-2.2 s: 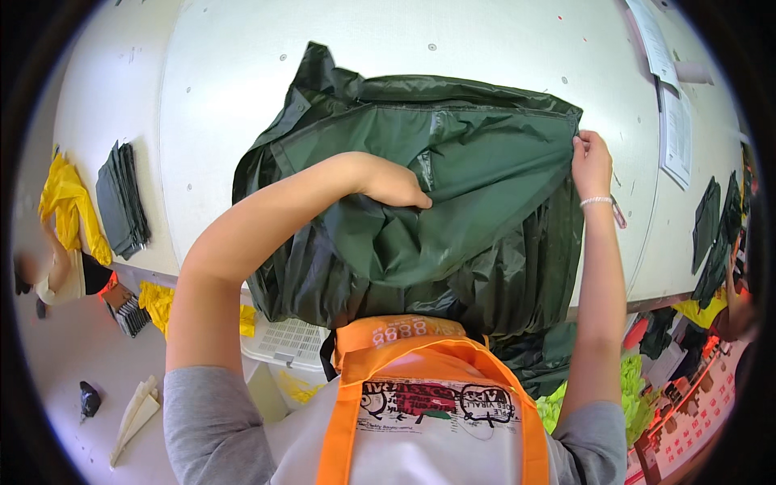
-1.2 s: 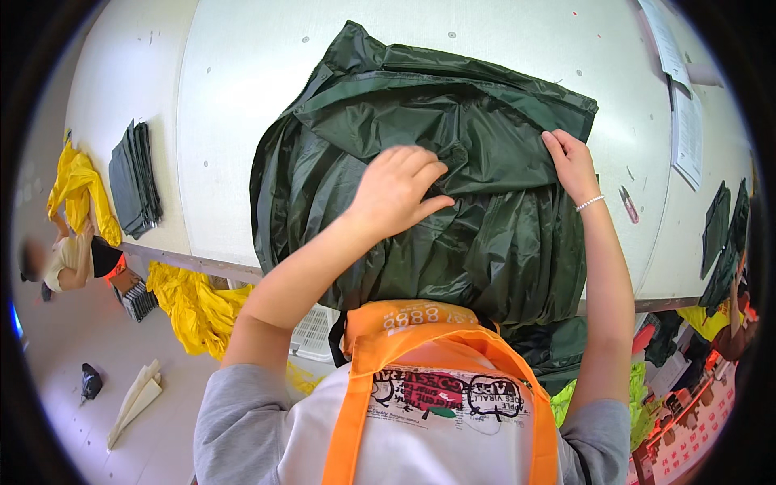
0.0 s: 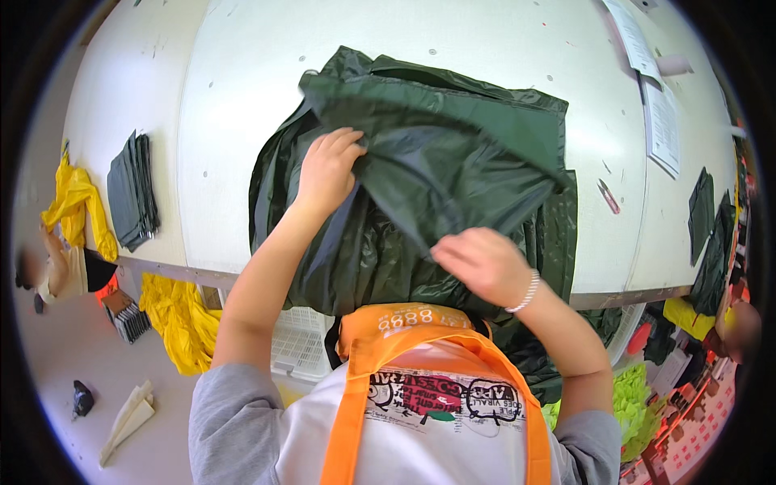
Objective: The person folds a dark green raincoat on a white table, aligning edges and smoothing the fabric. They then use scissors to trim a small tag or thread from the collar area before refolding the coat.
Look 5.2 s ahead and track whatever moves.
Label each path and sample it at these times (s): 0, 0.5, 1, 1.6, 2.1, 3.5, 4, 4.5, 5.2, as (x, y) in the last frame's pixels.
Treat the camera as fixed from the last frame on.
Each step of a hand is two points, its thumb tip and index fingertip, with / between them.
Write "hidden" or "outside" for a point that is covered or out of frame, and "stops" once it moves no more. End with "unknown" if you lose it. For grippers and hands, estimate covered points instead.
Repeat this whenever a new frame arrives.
dark green raincoat: (412, 194) (417, 196) (424, 194) (438, 188) (437, 181) (420, 184) stops
pink-handled thread snips: (609, 196) (609, 196) (609, 196) (609, 184) (562, 120) (470, 100) (467, 97) (461, 88) (457, 87)
left hand: (346, 168)/(363, 140) (391, 127)/(372, 128) (436, 212)/(446, 166) (538, 129)/(526, 109) (539, 120)/(533, 117) (438, 94)/(436, 89) (437, 91)/(435, 87) stops
right hand: (455, 265)/(449, 251) (426, 264)/(420, 233) (461, 185)/(462, 154) (602, 189)/(608, 181) (551, 124)/(557, 118) (462, 109)/(468, 100) (462, 106)/(466, 98) (452, 96)/(455, 95) (451, 95)/(453, 95)

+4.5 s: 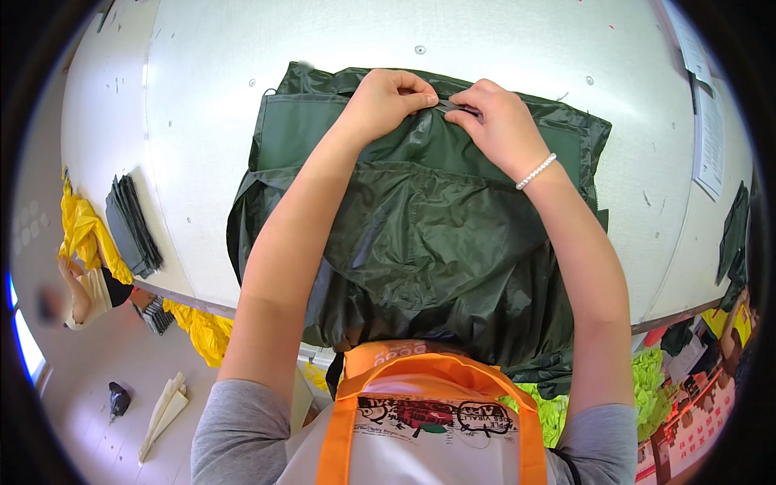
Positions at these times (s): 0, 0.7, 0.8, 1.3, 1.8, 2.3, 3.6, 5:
dark green raincoat: (422, 216) (421, 213) (420, 213) (422, 209) (421, 209) (420, 209) (403, 216) (408, 238)
pink-handled thread snips: (461, 108) (455, 106) (454, 105) (452, 107) (451, 108) (452, 104) (555, 157) (648, 227)
left hand: (431, 100)/(429, 100) (431, 97)/(430, 97) (431, 97)/(430, 97) (432, 97)/(431, 96) (432, 95)/(430, 95) (432, 95)/(430, 95) (330, 362)/(324, 356) (408, 221)/(439, 192)
right hand: (450, 114)/(456, 108) (449, 112)/(453, 109) (449, 111)/(454, 108) (448, 112)/(455, 111) (448, 113)/(453, 110) (444, 110)/(453, 108) (536, 150)/(546, 131) (447, 224)/(438, 207)

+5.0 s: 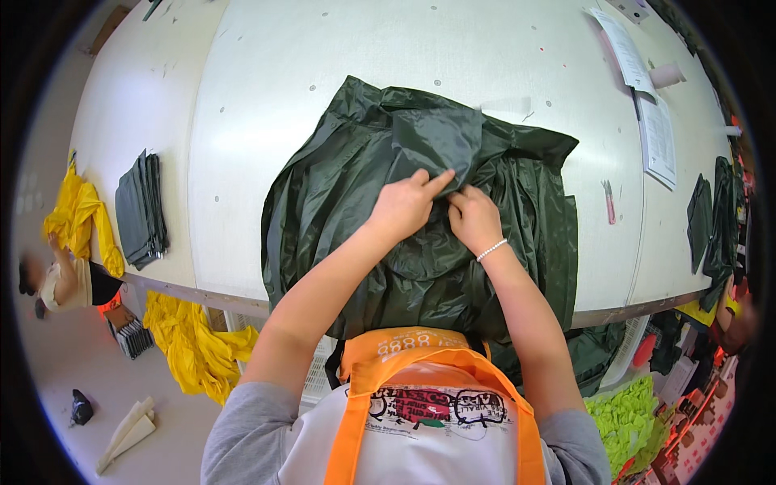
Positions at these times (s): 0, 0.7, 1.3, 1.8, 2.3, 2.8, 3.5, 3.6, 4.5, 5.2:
left hand: (425, 198)/(450, 171) (428, 205)/(442, 168) (446, 203)/(460, 171) (449, 202)/(459, 167) (441, 182)/(453, 168) (416, 238)/(429, 216) (420, 225)/(426, 211) (420, 223)/(425, 210) (426, 194)/(434, 179) (435, 146)/(437, 133)
right hand: (453, 204)/(446, 191) (464, 162)/(463, 136) (484, 155)/(473, 140) (472, 154)/(471, 147) (443, 220)/(452, 225) (451, 212)/(459, 203) (436, 219)/(444, 211) (434, 225)/(442, 217) (447, 183)/(452, 180) (452, 178)/(453, 158)

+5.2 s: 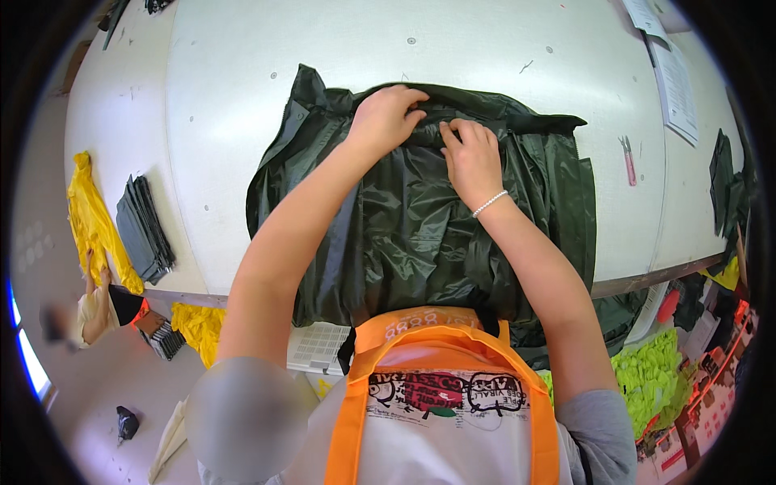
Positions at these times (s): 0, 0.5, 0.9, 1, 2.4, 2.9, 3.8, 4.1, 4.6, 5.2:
dark green raincoat: (422, 209) (424, 208) (424, 207) (425, 205) (434, 194) (446, 187) (456, 179) (449, 192) (439, 182) (424, 179)
pink-handled thread snips: (628, 161) (628, 161) (628, 161) (628, 161) (628, 161) (628, 161) (628, 161) (628, 161) (626, 162) (464, 74)
left hand: (421, 114)/(422, 99) (457, 91)/(458, 85) (480, 87)/(467, 82) (492, 86)/(474, 84) (486, 102)/(480, 77) (505, 96)/(504, 89) (509, 83)/(500, 86) (365, 69)/(357, 72) (386, 96)/(376, 93) (377, 86)/(371, 86)
right hand: (446, 149)/(444, 126) (452, 147)/(442, 126) (439, 134)/(438, 127) (437, 133)/(435, 125) (517, 103)/(515, 78) (522, 94)/(524, 88) (527, 97)/(529, 90) (538, 100)/(540, 95) (625, 171)/(631, 162) (466, 87)/(474, 73)

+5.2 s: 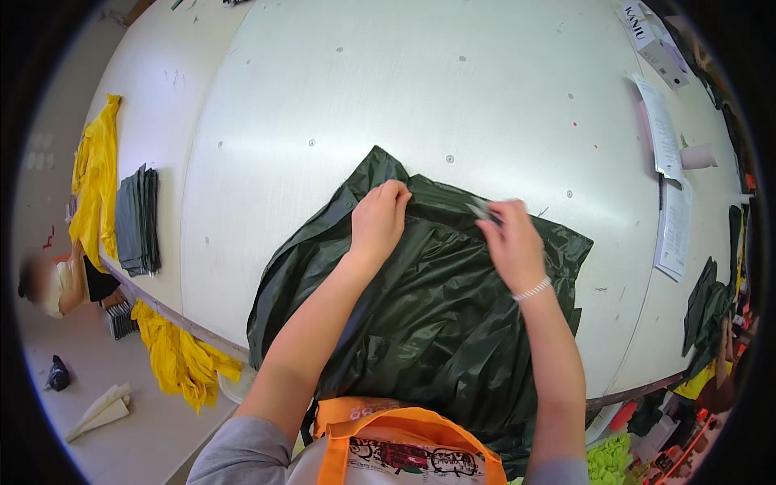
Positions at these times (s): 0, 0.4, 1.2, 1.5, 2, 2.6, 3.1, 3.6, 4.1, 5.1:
dark green raincoat: (422, 297) (418, 301) (402, 301) (404, 312) (403, 316) (400, 323) (397, 333) (397, 333) (403, 332) (404, 334)
pink-handled thread snips: (490, 216) (434, 204) (364, 174) (355, 201) (359, 183) (369, 212) (344, 230) (331, 233) (341, 236) (360, 226)
left hand: (407, 196)/(402, 194) (413, 190)/(407, 189) (337, 213)/(324, 194) (351, 211)/(350, 203) (368, 209)/(366, 195) (369, 200)/(370, 194) (372, 213)/(360, 211) (369, 216)/(355, 223) (376, 225)/(365, 233) (382, 234)/(372, 240)
right hand: (486, 223)/(498, 211) (436, 211)/(443, 202) (373, 181)/(371, 174) (370, 204)/(371, 193) (372, 180)/(376, 178) (391, 208)/(409, 192) (380, 220)/(398, 207) (382, 224)/(397, 217) (391, 229)/(404, 220) (394, 225)/(396, 213)

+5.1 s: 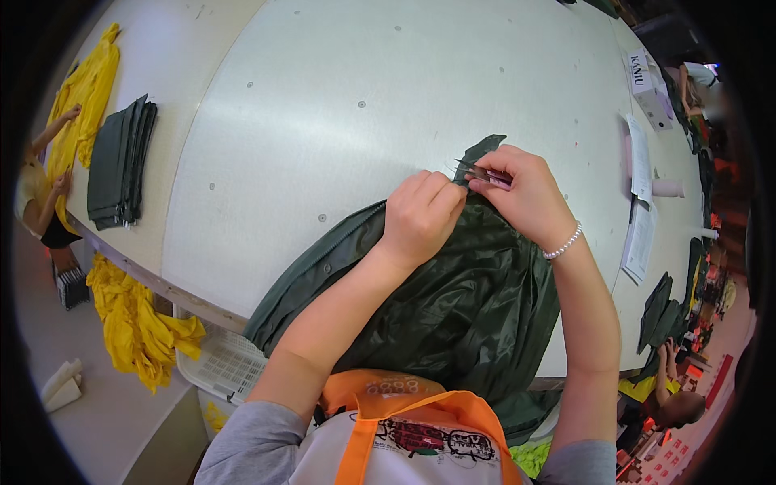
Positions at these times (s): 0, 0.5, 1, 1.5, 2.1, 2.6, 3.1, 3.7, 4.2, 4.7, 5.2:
dark green raincoat: (424, 301) (422, 300) (422, 299) (423, 293) (424, 278) (420, 281) (452, 284) (495, 287) (512, 286) (515, 295) (515, 296)
pink-handled thread snips: (486, 175) (500, 190) (487, 184) (521, 137) (484, 155) (464, 169) (537, 260) (601, 233) (588, 255) (590, 270) (601, 267)
left hand: (455, 193)/(456, 195) (455, 186)/(454, 190) (455, 192)/(458, 194) (445, 172)/(438, 159) (438, 163)/(437, 159) (440, 164)/(439, 157) (439, 163)/(427, 124) (579, 237)/(575, 207) (584, 246)/(576, 235) (578, 251)/(571, 248) (581, 257)/(576, 253)
right hand: (476, 186)/(478, 176) (492, 196)/(503, 182) (486, 191)/(501, 182) (485, 146)/(495, 139) (464, 151)/(469, 151) (452, 173)/(466, 163) (529, 250)/(533, 248) (593, 225)/(591, 232) (580, 255)/(572, 254) (583, 266)/(587, 257) (595, 261)/(591, 260)

